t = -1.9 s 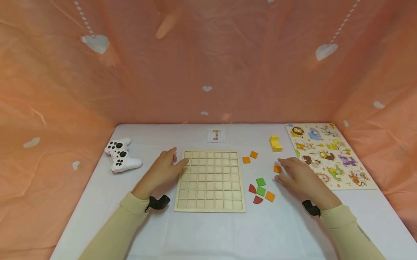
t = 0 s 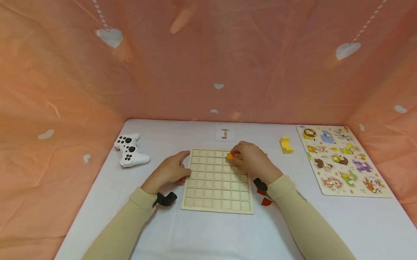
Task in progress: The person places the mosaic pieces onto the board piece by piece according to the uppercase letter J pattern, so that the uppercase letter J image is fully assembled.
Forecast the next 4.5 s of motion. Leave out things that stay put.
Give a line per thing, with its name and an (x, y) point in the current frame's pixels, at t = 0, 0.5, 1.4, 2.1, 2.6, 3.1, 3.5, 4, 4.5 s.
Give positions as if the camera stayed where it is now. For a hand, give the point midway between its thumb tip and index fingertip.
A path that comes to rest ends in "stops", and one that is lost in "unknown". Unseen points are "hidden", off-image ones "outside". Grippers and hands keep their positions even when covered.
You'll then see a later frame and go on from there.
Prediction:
orange square tile: (230, 156) (210, 159) stops
right hand: (228, 158) (209, 161) (209, 161) (209, 161) (221, 158) (257, 159) (263, 157) stops

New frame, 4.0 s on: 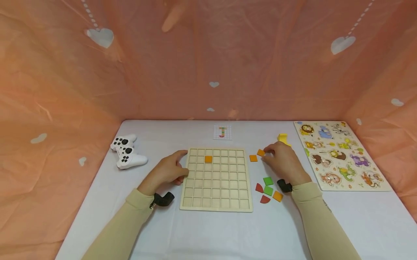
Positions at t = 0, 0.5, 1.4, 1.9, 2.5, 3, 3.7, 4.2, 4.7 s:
orange square tile: (261, 153) (260, 153) (261, 153) (252, 153) (226, 157) stops
right hand: (262, 155) (262, 155) (262, 156) (253, 155) (226, 159) (224, 160) (224, 161) (224, 161) (234, 156)

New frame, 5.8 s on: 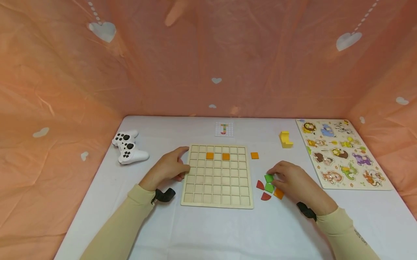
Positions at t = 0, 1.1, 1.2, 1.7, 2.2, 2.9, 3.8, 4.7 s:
green square tile: (269, 178) (239, 162) (233, 159) (218, 155) stops
right hand: (268, 179) (239, 162) (233, 160) (217, 156) (216, 157) (216, 157) (234, 153) (253, 156)

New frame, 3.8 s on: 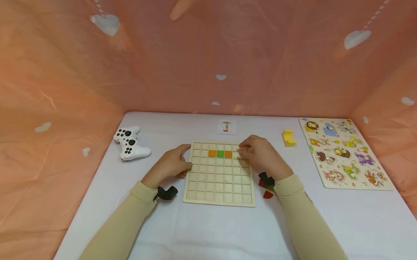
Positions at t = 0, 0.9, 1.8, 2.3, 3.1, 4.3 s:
orange square tile: hidden (257, 153) (257, 153) (240, 156) (219, 160) (219, 161)
right hand: (237, 151) (256, 154) (256, 154) (241, 156) (219, 162) (222, 160)

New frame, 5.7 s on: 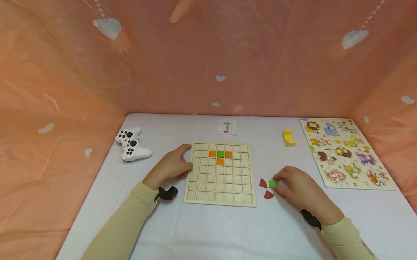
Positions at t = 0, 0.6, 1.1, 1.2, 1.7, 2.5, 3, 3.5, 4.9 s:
green square tile: (272, 184) (267, 176) (233, 166) (228, 165) (219, 169) stops
right hand: (270, 185) (266, 178) (232, 167) (227, 168) (219, 171) (218, 170) (219, 170) (233, 170) (281, 195)

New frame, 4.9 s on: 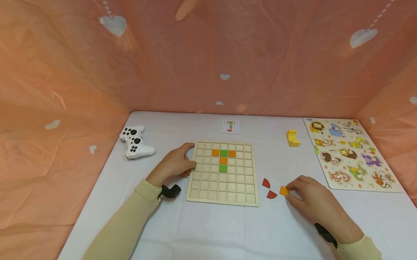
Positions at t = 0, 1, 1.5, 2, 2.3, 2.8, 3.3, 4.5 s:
orange square tile: (284, 191) (233, 175) (223, 176) stops
right hand: (284, 195) (234, 177) (225, 177) (225, 178) (225, 178) (224, 177) (237, 175) (268, 199)

